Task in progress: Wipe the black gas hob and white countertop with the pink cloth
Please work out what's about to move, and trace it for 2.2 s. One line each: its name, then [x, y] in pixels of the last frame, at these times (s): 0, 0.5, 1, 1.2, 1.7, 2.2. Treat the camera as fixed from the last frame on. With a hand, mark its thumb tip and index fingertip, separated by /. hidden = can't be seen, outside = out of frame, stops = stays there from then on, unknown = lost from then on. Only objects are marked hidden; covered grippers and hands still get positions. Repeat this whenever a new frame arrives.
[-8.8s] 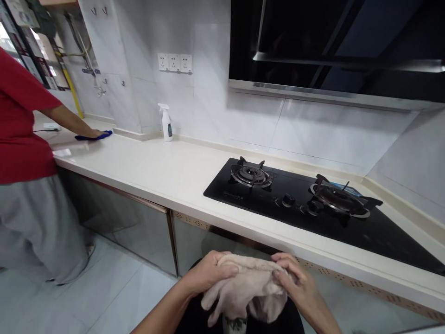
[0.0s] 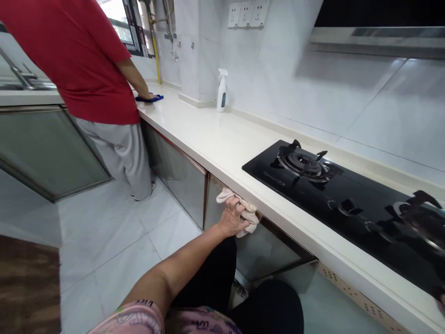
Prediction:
pink cloth: [238, 210] [225, 197] [268, 237] [239, 211] [234, 208] [273, 241]
left hand: [247, 220]/[245, 208] [224, 190]/[213, 182] [278, 249]/[270, 225] [244, 209]/[234, 195] [237, 204]/[225, 195] [282, 250]/[268, 225]

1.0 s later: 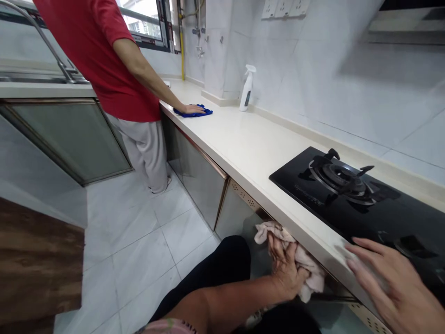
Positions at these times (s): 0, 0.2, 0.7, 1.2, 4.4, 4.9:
pink cloth: [291, 256] [259, 221] [254, 217] [296, 261] [216, 180] [229, 191]
left hand: [302, 272]/[294, 242] [266, 220]/[255, 203] [258, 214]/[245, 202] [308, 275]/[292, 243] [213, 171]/[209, 167] [227, 186]/[225, 178]

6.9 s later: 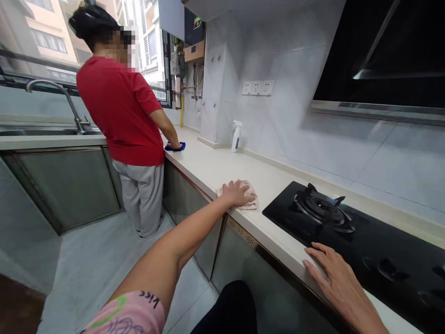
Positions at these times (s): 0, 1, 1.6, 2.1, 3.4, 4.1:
pink cloth: [240, 197] [298, 253] [304, 251] [298, 245] [324, 240] [300, 234]
left hand: [256, 200]/[249, 190] [327, 269]/[316, 249] [320, 283]/[330, 264] [252, 199]/[252, 195] stops
right hand: [307, 264]/[304, 253] [328, 253]/[320, 241] [306, 261]/[312, 238] [310, 235]/[308, 233] [321, 234]/[317, 229] [295, 232]/[295, 230]

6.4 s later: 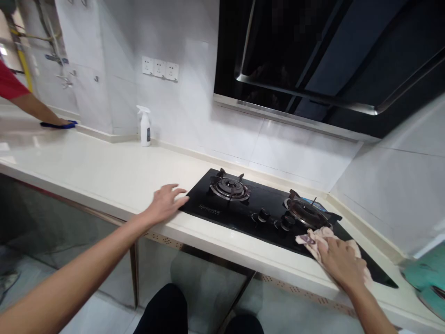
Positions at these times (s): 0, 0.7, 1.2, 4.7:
pink cloth: [331, 251] [278, 250] [241, 224] hidden
left hand: [186, 197]/[185, 192] [229, 224]/[222, 215] [221, 222]/[224, 213] [225, 223]/[224, 216]
right hand: [319, 244]/[319, 244] [279, 248]/[280, 248] [237, 215]/[241, 219] unknown

